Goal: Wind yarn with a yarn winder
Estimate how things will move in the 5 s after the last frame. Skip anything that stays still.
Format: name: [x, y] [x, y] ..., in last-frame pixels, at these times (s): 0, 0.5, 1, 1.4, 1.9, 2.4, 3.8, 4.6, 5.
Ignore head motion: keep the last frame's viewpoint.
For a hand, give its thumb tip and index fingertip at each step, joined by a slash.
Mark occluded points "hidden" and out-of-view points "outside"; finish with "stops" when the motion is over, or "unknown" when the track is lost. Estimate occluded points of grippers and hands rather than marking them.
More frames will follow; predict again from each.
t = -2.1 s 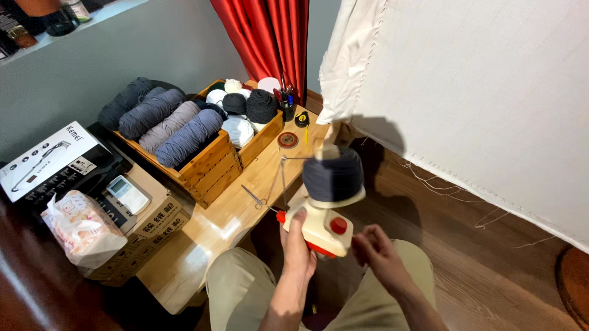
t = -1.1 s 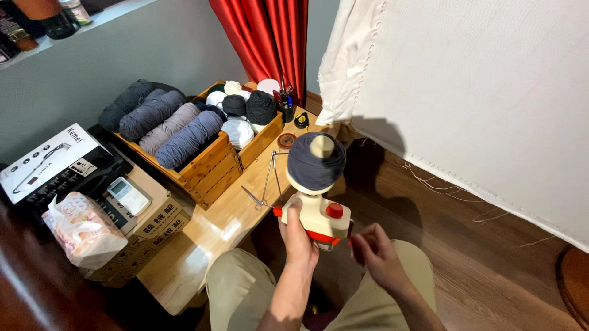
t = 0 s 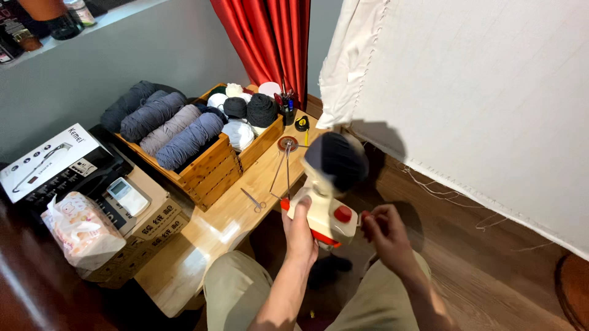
cream and red yarn winder with gray yarn cake: [323, 198] [322, 191] [326, 200] [322, 192] [319, 199] [315, 191] [322, 181] [336, 173] [340, 180]
left hand: [307, 201]/[304, 192] [300, 192]/[299, 189] [306, 201]/[307, 197] [303, 194]/[301, 193] [302, 202]/[305, 195] [299, 194]/[295, 193] [303, 186]/[305, 188] [312, 168]/[310, 169] [320, 175]/[313, 175]
right hand: [368, 218]/[372, 220] [348, 254]/[356, 257] [383, 207]/[388, 213] [354, 257]/[360, 260] [376, 204]/[382, 209] [348, 253]/[352, 253] [363, 229]/[370, 234] [361, 249]/[369, 244] [388, 199]/[388, 201]

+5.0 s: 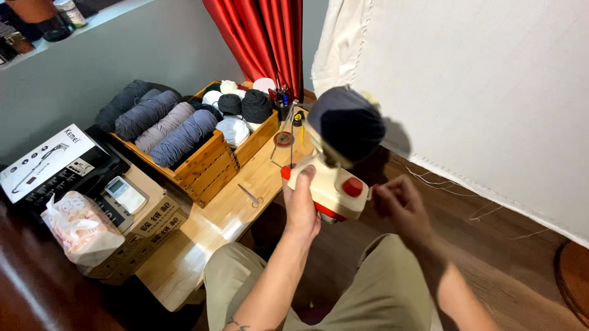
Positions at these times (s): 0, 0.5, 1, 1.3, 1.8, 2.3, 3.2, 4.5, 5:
cream and red yarn winder with gray yarn cake: [332, 170] [321, 174] [327, 177] [326, 178] [323, 177] [317, 175] [311, 164] [303, 159] [299, 160]
left hand: [312, 166]/[306, 166] [300, 175]/[296, 172] [304, 180]/[300, 177] [310, 177]/[304, 180] [305, 176]/[302, 181] [298, 180]/[297, 177] [298, 164]/[288, 169] [291, 157]/[282, 166] [291, 159]/[283, 164]
right hand: [380, 188]/[381, 190] [363, 225]/[371, 225] [366, 210]/[370, 215] [379, 189]/[380, 190] [385, 179]/[388, 177] [362, 219]/[369, 216] [354, 178]/[359, 172] [329, 216]/[333, 213] [348, 171]/[350, 171]

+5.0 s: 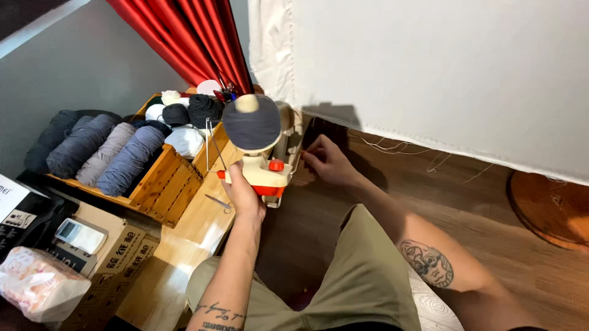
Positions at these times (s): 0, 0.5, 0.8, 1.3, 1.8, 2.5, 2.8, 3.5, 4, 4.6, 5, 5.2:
cream and red yarn winder with gray yarn cake: [254, 156] [244, 153] [243, 153] [228, 179] [234, 151] [188, 161] [192, 159] [223, 134] [217, 130] [236, 130] [239, 126] [235, 124]
left hand: [244, 158]/[238, 165] [232, 153]/[227, 162] [233, 152]/[227, 161] [216, 180]/[210, 184] [217, 152]/[213, 155] [171, 165]/[173, 172] [175, 161]/[176, 170] [211, 147]/[201, 153] [205, 128]/[197, 138] [221, 139]/[209, 146] [230, 128]/[218, 133] [221, 136]/[211, 141]
right hand: [304, 156]/[307, 156] [282, 196]/[287, 191] [285, 198]/[289, 197] [276, 183]/[281, 181] [265, 168]/[271, 160] [228, 181]/[228, 175] [232, 196]/[233, 193] [273, 137]/[276, 135] [261, 165]/[263, 159] [279, 157]/[280, 153] [287, 128]/[292, 125] [285, 118]/[286, 114]

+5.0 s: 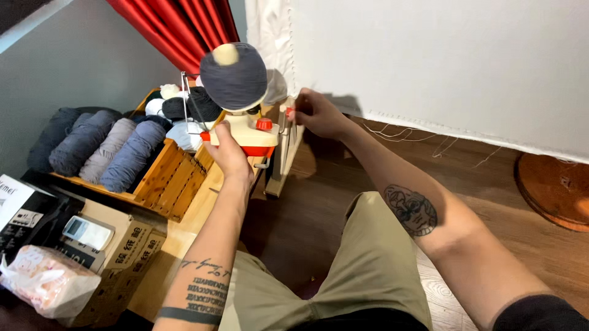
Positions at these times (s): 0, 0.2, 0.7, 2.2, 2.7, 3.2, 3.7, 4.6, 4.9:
cream and red yarn winder with gray yarn cake: [240, 116] [236, 114] [238, 125] [247, 136] [246, 139] [248, 141] [248, 145] [256, 140] [256, 141]
left hand: [231, 117]/[219, 123] [222, 126]/[212, 133] [225, 130]/[214, 141] [236, 140]/[230, 152] [232, 144]/[224, 155] [237, 143]/[231, 156] [235, 147]/[228, 157] [243, 142]/[236, 152] [243, 144]/[236, 154]
right hand: [289, 116]/[294, 112] [287, 105]/[288, 101] [276, 179]/[280, 174] [294, 138]/[293, 131] [290, 156]/[288, 152] [291, 184]/[295, 179] [295, 131]/[295, 126] [302, 147]/[303, 143] [304, 132]/[306, 127]

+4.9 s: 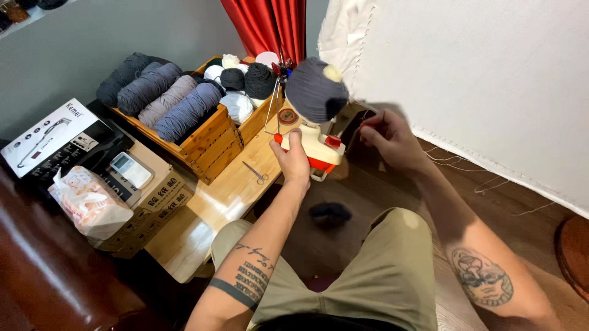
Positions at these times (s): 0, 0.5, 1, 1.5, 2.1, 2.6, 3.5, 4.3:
cream and red yarn winder with gray yarn cake: [312, 127] [312, 127] [308, 128] [306, 128] [309, 131] [317, 136] [311, 137] [309, 139]
left hand: [300, 126]/[288, 135] [300, 129]/[287, 138] [295, 132]/[282, 139] [292, 129]/[279, 138] [294, 129]/[284, 139] [305, 136]/[293, 143] [296, 137]/[285, 144] [297, 138]/[288, 147]
right hand: [361, 130]/[364, 126] [338, 180]/[340, 179] [359, 125]/[360, 123] [332, 183]/[333, 181] [349, 145]/[349, 140] [353, 161]/[352, 159] [342, 169]/[346, 167] [337, 187]/[340, 182]

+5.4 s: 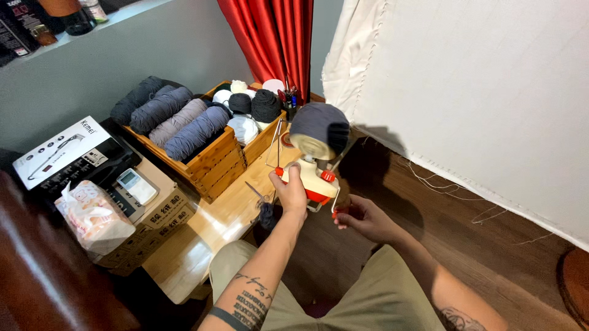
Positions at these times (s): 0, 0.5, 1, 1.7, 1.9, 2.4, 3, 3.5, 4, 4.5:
cream and red yarn winder with gray yarn cake: [312, 164] [318, 163] [324, 160] [316, 146] [309, 151] [305, 153] [308, 155] [309, 162] [288, 149] [296, 168]
loose dark yarn bundle: [267, 215] [267, 215] [267, 215] [346, 208] [344, 193] [340, 188] [346, 191] [345, 180] [344, 188] [373, 188]
left hand: [296, 165]/[286, 172] [304, 163]/[293, 168] [309, 158]/[298, 163] [296, 137]/[316, 149] [288, 143]/[314, 149] [288, 145]/[322, 148] [285, 152]/[313, 153] [291, 156]/[321, 160] [272, 143]/[308, 146] [281, 154]/[313, 159]
right hand: [333, 217]/[334, 216] [345, 199]/[343, 194] [352, 193]/[346, 193] [344, 189]/[340, 191] [358, 172]/[342, 170] [349, 161]/[335, 173] [334, 169]/[333, 161] [346, 180]/[349, 149] [350, 203]/[340, 169] [365, 171]/[364, 174]

